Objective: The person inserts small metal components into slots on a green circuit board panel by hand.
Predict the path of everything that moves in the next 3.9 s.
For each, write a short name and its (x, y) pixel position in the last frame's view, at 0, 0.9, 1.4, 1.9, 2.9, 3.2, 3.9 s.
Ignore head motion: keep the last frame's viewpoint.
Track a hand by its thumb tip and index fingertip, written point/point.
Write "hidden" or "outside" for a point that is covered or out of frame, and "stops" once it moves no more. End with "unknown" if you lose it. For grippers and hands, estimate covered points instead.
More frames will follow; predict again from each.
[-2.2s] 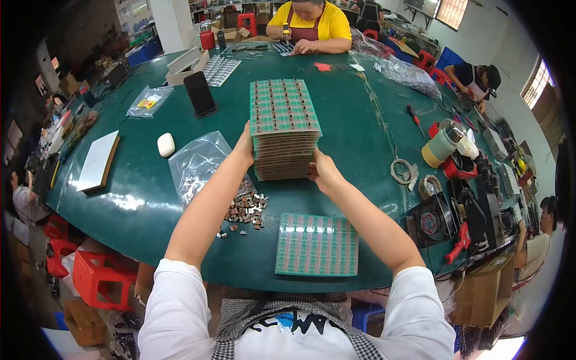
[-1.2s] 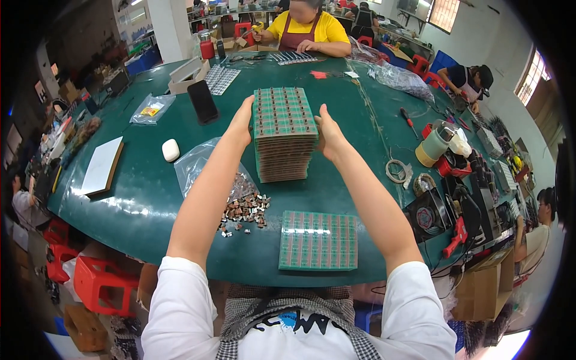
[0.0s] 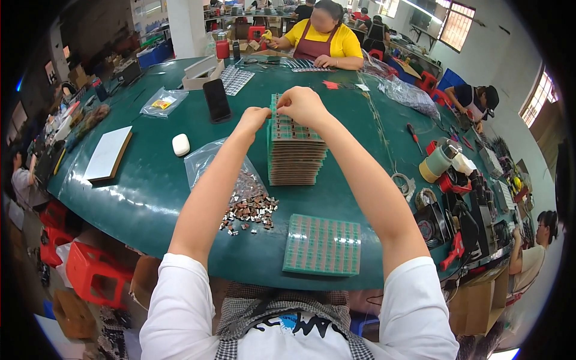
right hand: (279, 113)/(280, 109) (287, 98)/(290, 97) (323, 115)/(323, 118) (322, 115)/(322, 118) (321, 114)/(322, 117) (321, 112)/(321, 117) (318, 110)/(319, 114)

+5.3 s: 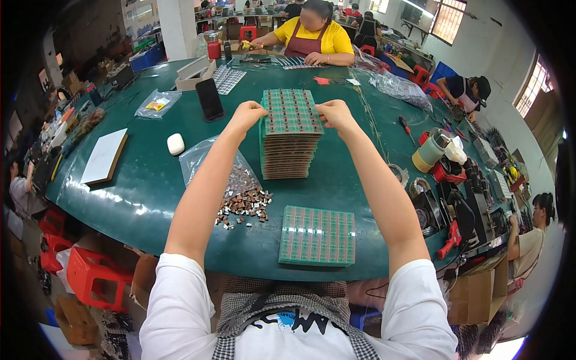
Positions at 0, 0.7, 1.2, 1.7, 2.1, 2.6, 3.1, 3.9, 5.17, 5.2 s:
left hand: (268, 112)/(265, 113) (268, 112)/(266, 114) (264, 95)/(278, 106) (265, 97)/(263, 103) (267, 99)/(266, 100) (255, 97)/(252, 102) (256, 102)/(254, 103) unknown
right hand: (313, 106)/(315, 110) (313, 106)/(315, 111) (318, 96)/(309, 108) (313, 103)/(314, 99) (313, 120)/(304, 119) (318, 97)/(310, 85) (311, 96)/(303, 87) (307, 88)/(299, 85) (318, 101)/(314, 101) (318, 101)/(313, 102)

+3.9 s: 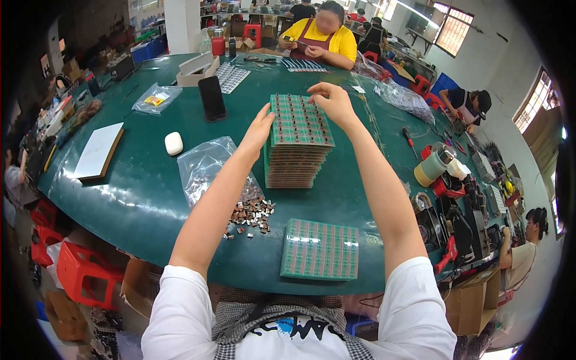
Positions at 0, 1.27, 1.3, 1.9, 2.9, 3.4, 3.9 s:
right hand: (319, 95)/(310, 91) (327, 109)/(322, 109) (328, 109)/(322, 109) (327, 108)/(322, 107) (330, 92)/(322, 105) (324, 93)/(311, 105) (343, 126)/(340, 122)

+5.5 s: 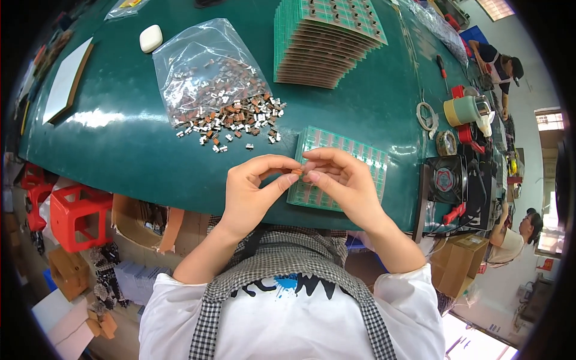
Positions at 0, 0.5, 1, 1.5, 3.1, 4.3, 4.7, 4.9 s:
small metal component: (300, 169) (305, 184) (318, 140) stops
small metal component: hidden hidden hidden (270, 173) (268, 167) (258, 170) stops
left hand: (296, 178)/(296, 165) (304, 189)/(302, 183) (279, 185)/(281, 168) (278, 184)/(278, 177) (278, 176)/(279, 171) (280, 179)/(280, 173) (280, 179)/(281, 170) (288, 181)/(288, 158)
right hand: (311, 176)/(303, 154) (312, 188)/(307, 179) (324, 142)/(323, 135) (322, 142)/(320, 136) (324, 144)/(319, 135) (327, 141)/(323, 134) (327, 142)/(322, 135) (319, 159)/(315, 148)

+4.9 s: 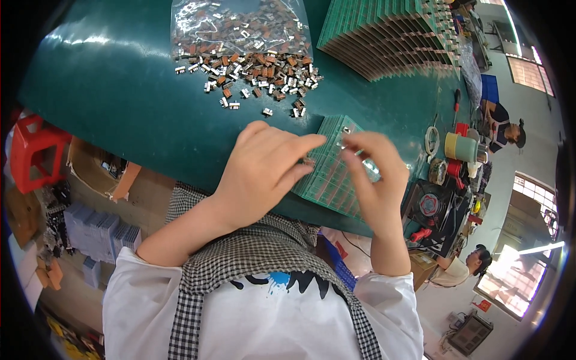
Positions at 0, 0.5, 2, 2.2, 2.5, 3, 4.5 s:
short stack of green circuit boards: (340, 169) (340, 169) (349, 168) (342, 165) (346, 161) (353, 176) (370, 190)
small metal component: (308, 161) (368, 139) hidden (392, 171) stops
left hand: (303, 167)/(318, 144) (294, 142)/(309, 112) (317, 175)/(305, 133) (312, 171)/(301, 133) (314, 163)/(303, 128) (316, 182)/(315, 140) (333, 162)/(319, 128)
right hand: (344, 154)/(346, 142) (354, 153)/(354, 143) (372, 194)/(379, 177) (368, 191)/(372, 174) (370, 187)/(372, 169) (376, 194)/(373, 178) (389, 210)/(385, 199)

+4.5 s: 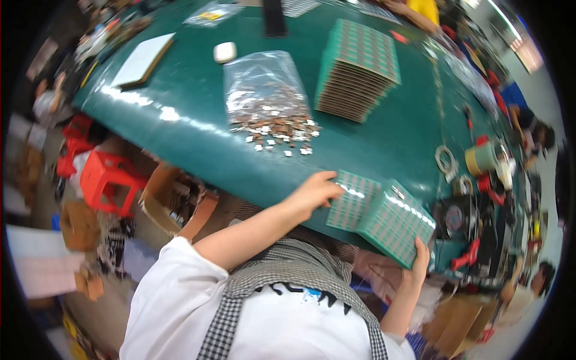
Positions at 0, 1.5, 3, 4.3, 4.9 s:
short stack of green circuit boards: (396, 223) (362, 199) (345, 194) stops
single green circuit board panel: (353, 202) (167, 108) (182, 101) stops
small metal component: hidden hidden (321, 212) (351, 173) (349, 174)
small metal component: hidden hidden hidden (306, 179) (343, 189)
left hand: (339, 188)/(333, 170) (150, 127)/(142, 124) (317, 212)/(320, 196) (298, 182)/(298, 172) (314, 192)/(317, 175)
right hand: (417, 238)/(414, 231) (388, 207)/(388, 201) (328, 211)/(327, 203) (354, 180)/(354, 170) (345, 188)/(342, 181)

